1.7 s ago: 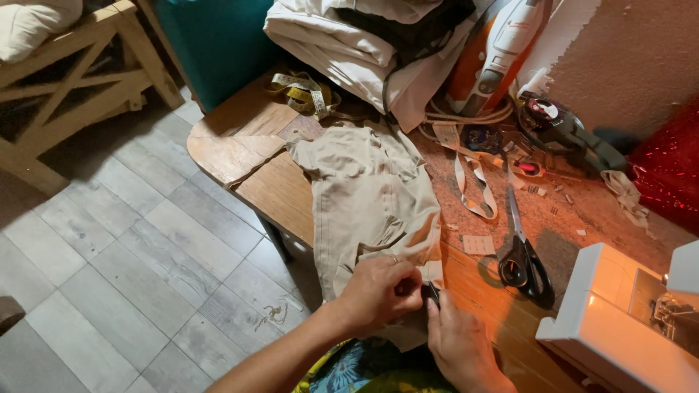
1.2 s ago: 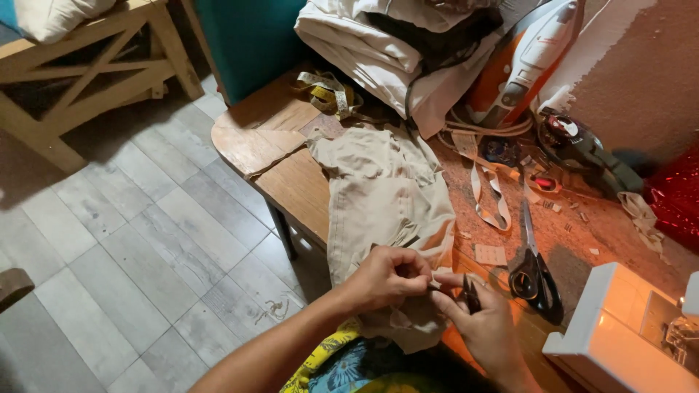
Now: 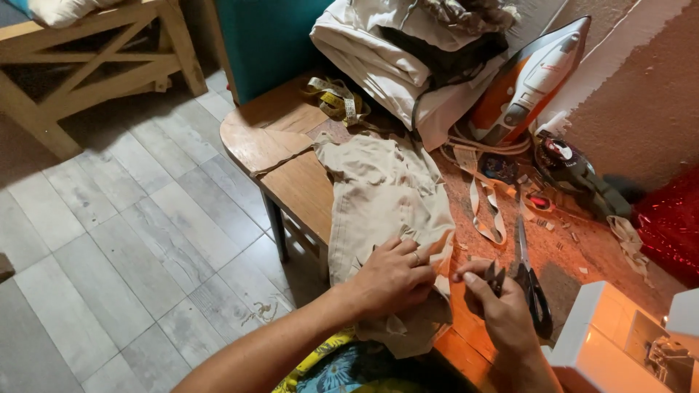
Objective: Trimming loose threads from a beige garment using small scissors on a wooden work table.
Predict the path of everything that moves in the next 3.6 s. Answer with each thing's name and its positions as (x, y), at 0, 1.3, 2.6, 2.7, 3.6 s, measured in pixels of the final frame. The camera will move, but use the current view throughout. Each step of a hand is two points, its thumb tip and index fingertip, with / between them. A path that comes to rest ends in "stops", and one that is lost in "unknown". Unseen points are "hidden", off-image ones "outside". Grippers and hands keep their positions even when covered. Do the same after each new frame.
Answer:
small black thread snips: (495, 282) (490, 285) (461, 282) (463, 281) (478, 270)
left hand: (431, 287)/(424, 281) (447, 287)/(440, 283) (428, 263)/(420, 262) (426, 257)/(417, 258) (407, 219)/(383, 211)
right hand: (467, 275)/(457, 275) (469, 288)/(463, 290) (440, 274)/(439, 262) (443, 273)/(441, 262) (448, 273)/(450, 272)

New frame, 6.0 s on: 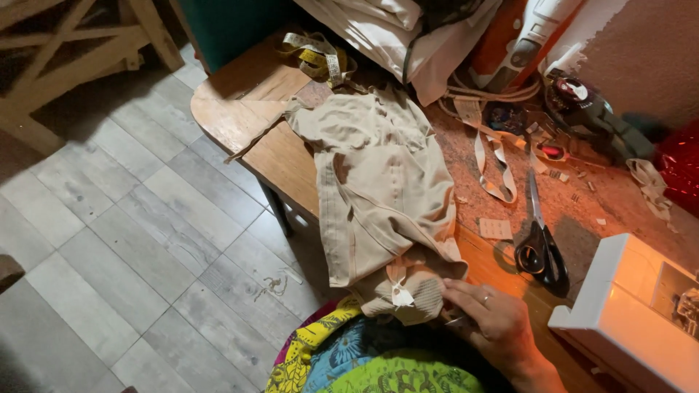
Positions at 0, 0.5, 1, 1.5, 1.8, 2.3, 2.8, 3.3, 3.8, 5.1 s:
beige garment: (384, 199) (407, 202) (392, 200) (386, 197) (380, 201) (385, 204) (383, 201) (377, 198) stops
small black thread snips: (457, 318) (383, 324) (432, 309) (412, 317) (424, 306) (430, 264) (425, 267) (398, 294) (395, 292) (400, 297)
left hand: (6, 62)/(45, 1) (354, 311)/(365, 315) (372, 305)/(374, 304) (384, 327)/(377, 329) (364, 299)/(367, 296) (372, 287)/(378, 280) (372, 280)/(374, 284) (368, 280)/(377, 272) (364, 276)/(373, 263) (379, 287)/(379, 289)
right hand: (448, 314)/(443, 289) (400, 311)/(360, 294) (425, 303)/(415, 288) (402, 317)/(395, 294) (408, 308)/(398, 290) (403, 261)/(409, 250) (394, 267)/(405, 250) (395, 302)/(399, 306) (393, 299)/(399, 308) (388, 304)/(400, 307)

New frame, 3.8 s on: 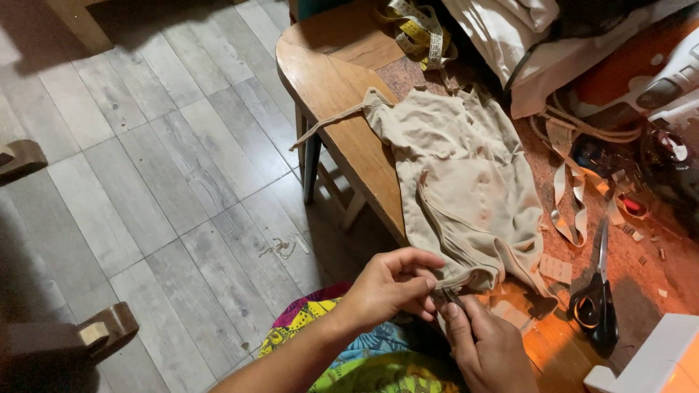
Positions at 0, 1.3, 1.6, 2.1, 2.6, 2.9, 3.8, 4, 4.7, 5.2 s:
small black thread snips: (453, 302) (453, 308) (496, 314) (497, 285) (516, 319) (519, 335) (464, 338) (463, 337) (466, 333) (462, 326)
left hand: (436, 279)/(444, 268) (446, 295)/(443, 296) (442, 289)/(437, 290) (446, 295)/(441, 292) (443, 324)/(423, 317) (436, 300)/(449, 316) (447, 316)/(443, 328) stops
right hand: (451, 309)/(451, 319) (439, 311)/(449, 318) (465, 303)/(471, 294) (469, 283)/(466, 275) (485, 300)/(481, 291) (488, 315)/(486, 302) (454, 337)/(454, 343) (452, 336)/(452, 343) (454, 333)/(454, 334) (453, 326)/(466, 314)

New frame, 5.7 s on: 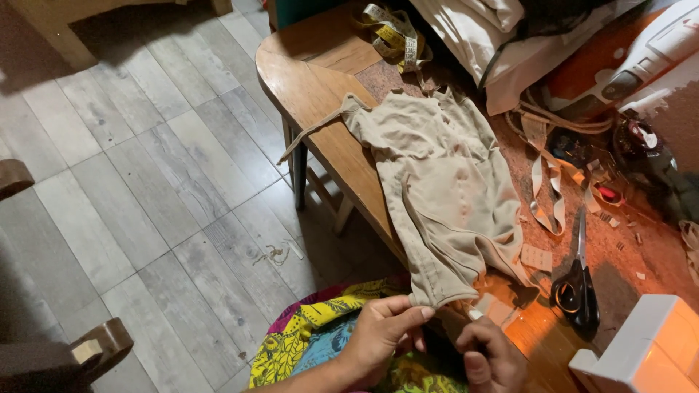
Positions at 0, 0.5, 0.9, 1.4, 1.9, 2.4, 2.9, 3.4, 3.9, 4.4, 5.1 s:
small black thread snips: (456, 321) (465, 322) (453, 320) (470, 314) (479, 322) (473, 314) (471, 311) (446, 296) (471, 287) (480, 259) (480, 298)
left hand: (432, 310)/(427, 325) (429, 313)/(433, 316) (430, 311)/(432, 313) (426, 304)/(424, 311) (424, 301)/(419, 308) (433, 301)/(428, 312) (427, 299)/(423, 303) (410, 285)/(413, 281) (405, 297)/(378, 278) (419, 284)/(423, 279) (424, 288)/(424, 282)
right hand: (473, 349)/(459, 342) (443, 313)/(444, 303) (445, 328)/(446, 305) (445, 318)/(439, 320) (442, 320)/(445, 297) (445, 314)/(446, 300) (448, 306)/(439, 310) (463, 301)/(458, 289) (450, 288)/(447, 263) (468, 263)/(455, 258) (484, 279)/(465, 273)

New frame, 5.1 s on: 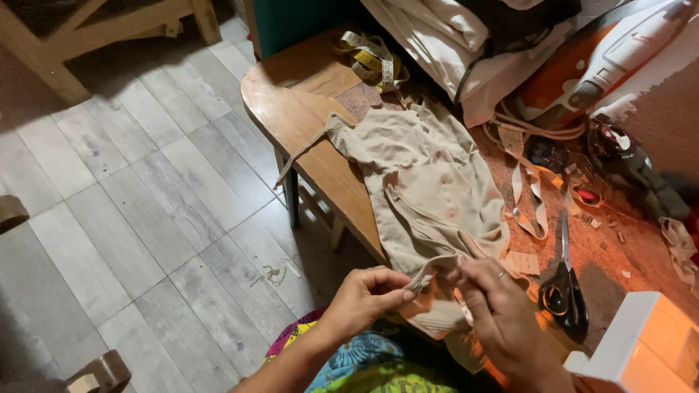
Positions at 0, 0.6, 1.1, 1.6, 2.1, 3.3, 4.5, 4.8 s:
beige garment: (437, 213) (436, 213) (436, 213) (435, 213) (443, 204) (540, 212) (512, 227) (512, 220)
small black thread snips: (463, 300) (432, 301) (470, 303) (459, 304) (475, 338) (602, 242) (612, 227) (568, 248)
left hand: (412, 295)/(411, 289) (413, 292)/(414, 288) (414, 293)/(413, 289) (420, 295)/(421, 289) (428, 298)/(422, 284) (462, 148)/(455, 158) (517, 229)/(519, 222) (522, 242)/(520, 235)
right hand: (465, 282)/(449, 277) (425, 308)/(426, 310) (435, 304)/(440, 293) (436, 298)/(430, 298) (452, 330)/(440, 331) (597, 208)/(580, 217) (588, 223)/(574, 218) (550, 241)/(523, 238)

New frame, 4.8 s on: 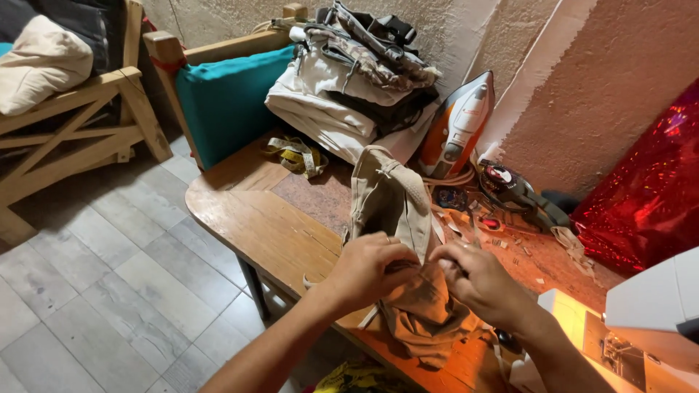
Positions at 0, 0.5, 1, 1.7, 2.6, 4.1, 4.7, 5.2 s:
beige garment: (411, 257) (412, 266) (415, 270) (415, 271) (410, 267) (416, 274) (419, 274) (417, 264)
small black thread snips: (459, 269) (470, 253) (461, 257) (482, 256) (444, 251) (456, 258) (480, 271) (477, 296)
left hand: (417, 272)/(414, 267) (413, 284)/(406, 280) (416, 259)/(402, 265) (428, 277)/(410, 286) (395, 264)/(377, 276) (420, 267)/(422, 258) (429, 264)/(430, 259) (447, 270)/(438, 266)
right hand: (443, 266)/(428, 269) (449, 259)/(437, 263) (439, 262)/(449, 276) (450, 258)/(461, 278) (426, 249)/(425, 261) (422, 261)/(424, 257) (447, 266)/(452, 266) (453, 291)/(437, 281)

